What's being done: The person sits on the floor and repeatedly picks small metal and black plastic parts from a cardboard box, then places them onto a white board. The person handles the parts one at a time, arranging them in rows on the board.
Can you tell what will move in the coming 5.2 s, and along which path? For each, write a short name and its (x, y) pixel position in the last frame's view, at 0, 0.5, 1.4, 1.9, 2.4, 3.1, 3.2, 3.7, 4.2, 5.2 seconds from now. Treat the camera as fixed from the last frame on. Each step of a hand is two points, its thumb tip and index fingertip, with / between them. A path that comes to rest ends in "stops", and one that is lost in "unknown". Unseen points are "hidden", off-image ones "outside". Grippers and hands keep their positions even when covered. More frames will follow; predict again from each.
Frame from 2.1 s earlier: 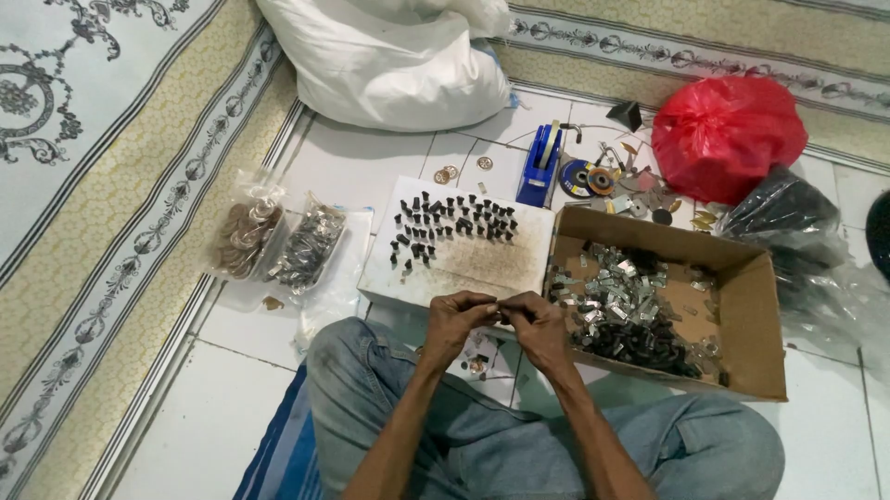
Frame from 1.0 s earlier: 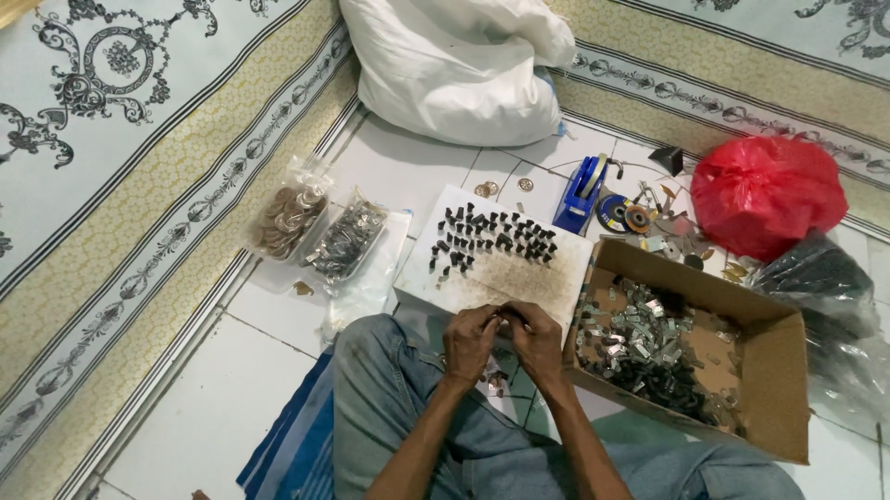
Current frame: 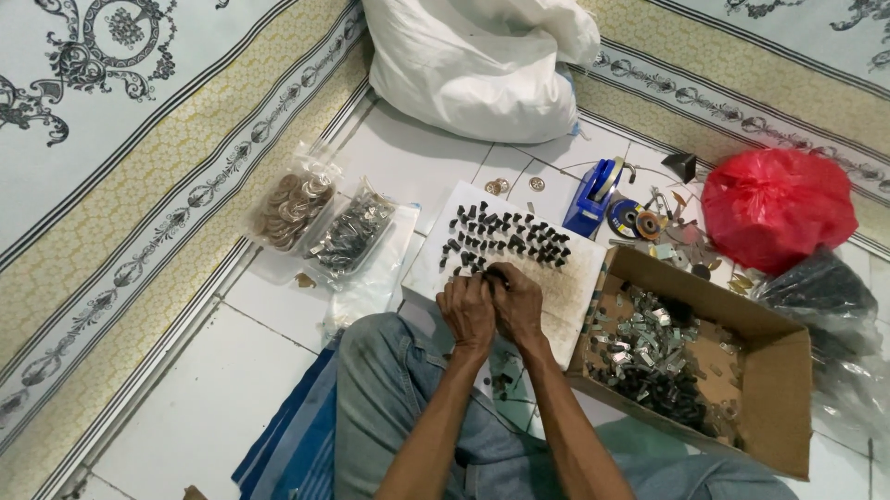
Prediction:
left hand: (483, 283)/(480, 275) (484, 285)/(481, 277) (605, 354)/(620, 337) (599, 350)/(604, 344) (605, 352)/(606, 350) (616, 348)/(625, 325) (611, 347)/(624, 331) (607, 348)/(615, 333) (629, 348)/(642, 332) (609, 350)/(606, 355)
right hand: (492, 275)/(489, 269) (492, 277)/(492, 266) (648, 356)/(648, 346) (612, 344)/(613, 351) (638, 349)/(639, 358) (638, 330)/(638, 322) (639, 330)/(630, 320) (625, 345)/(624, 346) (655, 346)/(648, 328) (646, 365)/(646, 354)

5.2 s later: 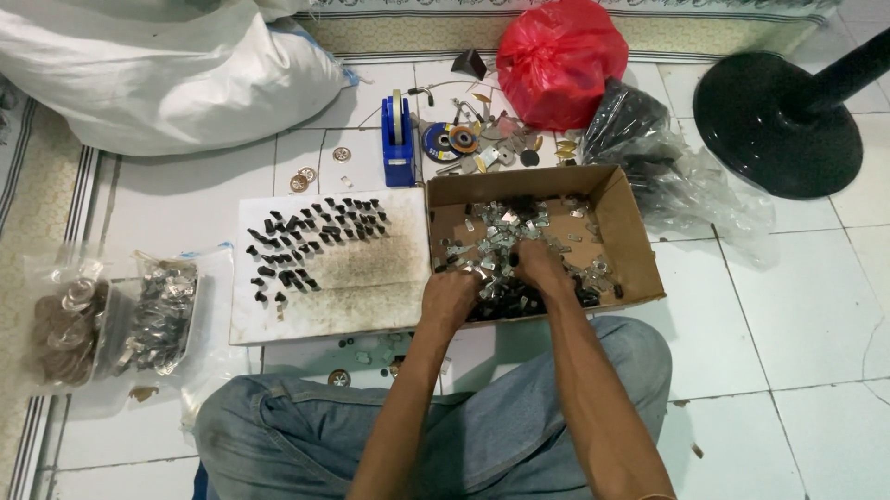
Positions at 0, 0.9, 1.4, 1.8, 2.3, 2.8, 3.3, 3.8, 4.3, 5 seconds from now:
left hand: (467, 288)/(470, 293) (464, 294)/(468, 288) (474, 290)/(473, 281) (469, 291)/(469, 286) (463, 290)/(469, 288) (460, 282)/(467, 257) (465, 285)/(470, 260) (460, 282)/(465, 252) (464, 277)/(468, 255) (471, 272)/(472, 261)
right hand: (516, 276)/(514, 265) (516, 287)/(519, 281) (503, 271)/(500, 262) (512, 279)/(510, 267) (517, 292)/(535, 278) (469, 309)/(470, 304) (472, 306)/(474, 307) (480, 274)/(475, 265) (477, 265)/(471, 255) (476, 267)/(475, 260)

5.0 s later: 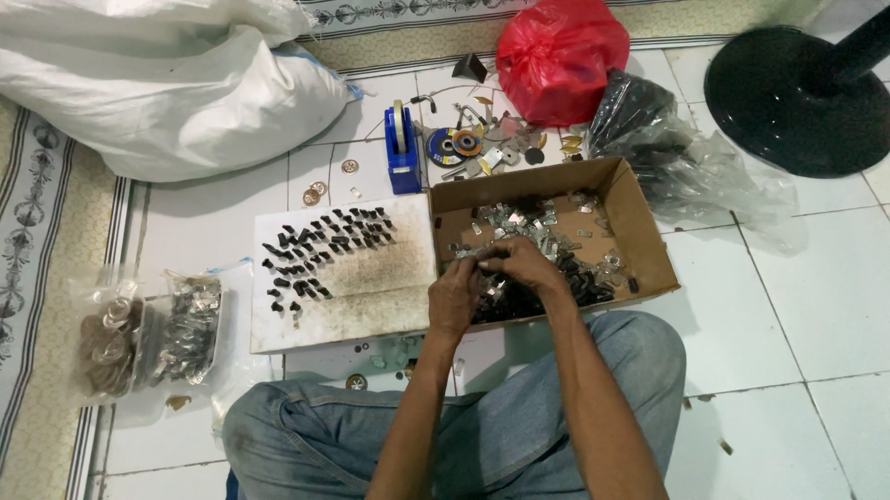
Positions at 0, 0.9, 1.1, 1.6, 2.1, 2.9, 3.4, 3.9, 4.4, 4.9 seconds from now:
small black plastic and metal clip: hidden hidden hidden hidden hidden hidden hidden (474, 259) (450, 257) (427, 283)
left hand: (476, 271)/(476, 260) (485, 284)/(484, 272) (479, 285)/(484, 272) (473, 268)/(471, 261) (473, 265)/(472, 265) (474, 271)/(471, 261) (473, 271)/(473, 258) (476, 270)/(475, 259) (453, 262)/(445, 248) (416, 290)/(412, 272)
right hand: (478, 266)/(477, 259) (516, 266)/(518, 264) (528, 266)/(529, 265) (510, 264)/(509, 261) (481, 253)/(487, 259) (485, 265)/(487, 266) (486, 267)/(483, 262) (479, 255)/(475, 244) (478, 226)/(475, 212) (442, 274)/(436, 264)

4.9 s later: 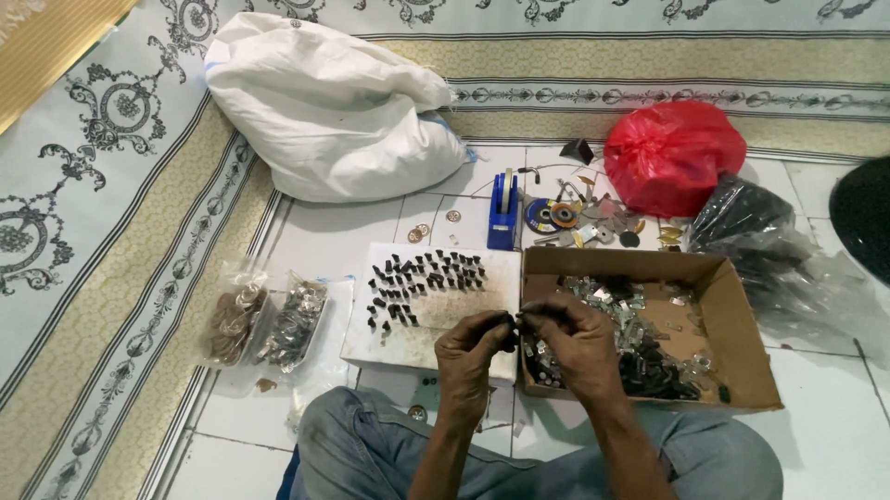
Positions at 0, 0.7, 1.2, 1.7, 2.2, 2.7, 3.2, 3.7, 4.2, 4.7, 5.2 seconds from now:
small black plastic and metal clip: (516, 326) (512, 336) (520, 349) (534, 384) (539, 385) (533, 380) (493, 358) (462, 360) (428, 361) (402, 340) (398, 335)
left hand: (506, 330)/(505, 313) (501, 346)/(499, 328) (511, 360)/(503, 339) (530, 398)/(522, 378) (538, 406)/(530, 382) (522, 391)/(522, 373) (487, 367)/(490, 348) (453, 371)/(453, 353) (426, 365)/(423, 355) (400, 346)/(393, 341) (392, 343)/(389, 337)
right hand: (531, 322)/(528, 311) (524, 335)/(521, 322) (529, 356)/(530, 345) (546, 397)/(547, 382) (557, 423)/(554, 397) (542, 397)/(535, 382) (500, 370)/(494, 357) (466, 363)/(454, 355) (429, 359)/(422, 357) (401, 339)/(395, 337) (397, 332)/(393, 328)

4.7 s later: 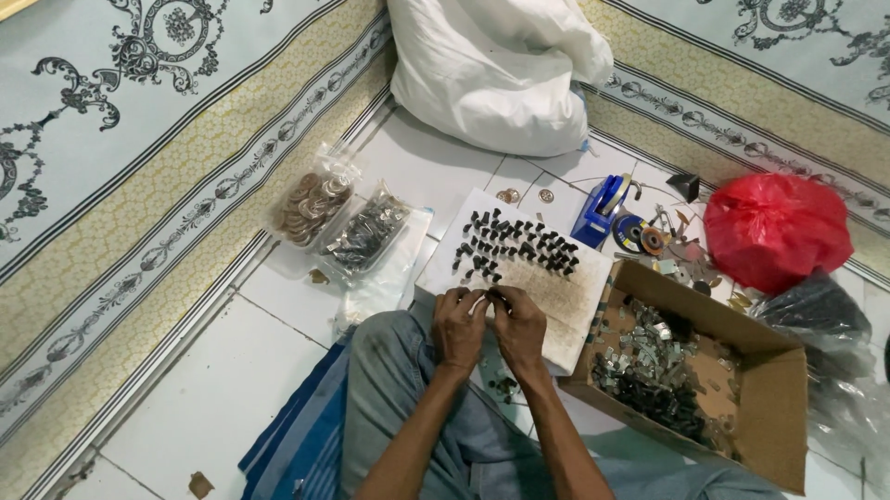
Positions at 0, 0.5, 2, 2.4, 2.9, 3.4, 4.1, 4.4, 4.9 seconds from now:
left hand: (486, 299)/(483, 292) (474, 292)/(472, 286) (579, 326)/(580, 328) (608, 339)/(618, 331) (609, 349)/(614, 344) (605, 361)/(610, 350) (608, 359)/(613, 353) stops
right hand: (496, 294)/(493, 290) (486, 284)/(483, 279) (596, 312)/(598, 307) (625, 365)/(625, 356) (584, 373)/(594, 369) (622, 369)/(618, 361) (627, 374)/(627, 361) (629, 371)/(629, 366) (618, 369)/(619, 369)

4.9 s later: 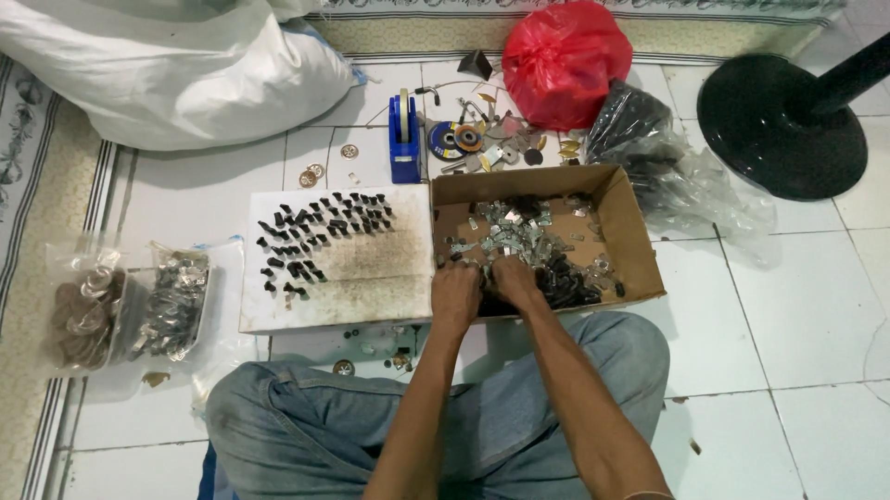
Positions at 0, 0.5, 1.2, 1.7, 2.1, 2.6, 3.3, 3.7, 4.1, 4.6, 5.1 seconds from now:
left hand: (469, 282)/(471, 278) (472, 285)/(471, 276) (468, 286)/(467, 279) (468, 288)/(478, 274) (468, 284)/(474, 279) (478, 281)/(480, 271) (477, 268)/(474, 259) stops
right hand: (496, 276)/(498, 275) (508, 279)/(510, 270) (497, 283)/(497, 266) (488, 283)/(483, 268) (489, 279)/(485, 270) (484, 280)/(475, 274) (475, 273)/(472, 266) (469, 269)/(471, 264) (467, 279)/(466, 279) (469, 271)/(466, 269) (470, 270)/(466, 267)

